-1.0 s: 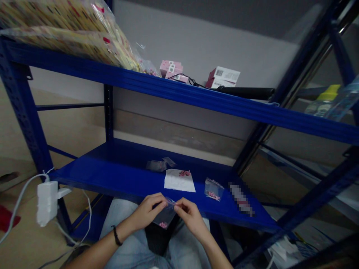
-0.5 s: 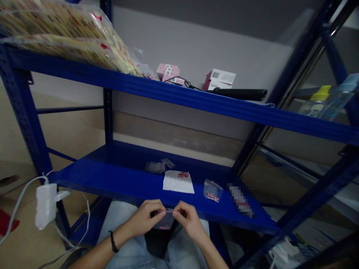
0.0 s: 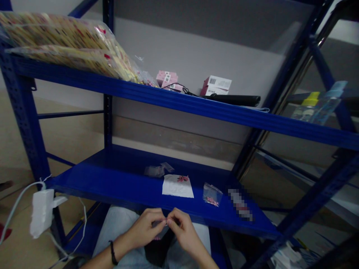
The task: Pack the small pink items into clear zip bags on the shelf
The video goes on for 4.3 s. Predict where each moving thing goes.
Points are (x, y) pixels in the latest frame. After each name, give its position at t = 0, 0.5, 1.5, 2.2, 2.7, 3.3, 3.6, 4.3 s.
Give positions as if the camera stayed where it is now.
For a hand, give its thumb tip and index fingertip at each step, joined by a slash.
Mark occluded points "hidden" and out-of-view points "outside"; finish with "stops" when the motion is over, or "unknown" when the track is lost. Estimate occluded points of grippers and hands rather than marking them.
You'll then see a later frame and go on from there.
clear zip bag with pink items: (163, 230) (166, 236) (208, 190) stops
empty clear zip bag: hidden hidden (158, 169) (172, 180) stops
left hand: (168, 220)/(164, 232) (169, 227)/(154, 238) (161, 175)/(161, 167) (175, 181)/(176, 175) (177, 184)/(177, 178) (176, 183)/(177, 179) stops
right hand: (167, 219)/(168, 225) (172, 222)/(174, 229) (197, 179)/(193, 175) (183, 181)/(180, 181) (183, 181)/(180, 182) (182, 181)/(180, 182) (182, 181)/(180, 181) (182, 176)/(178, 176)

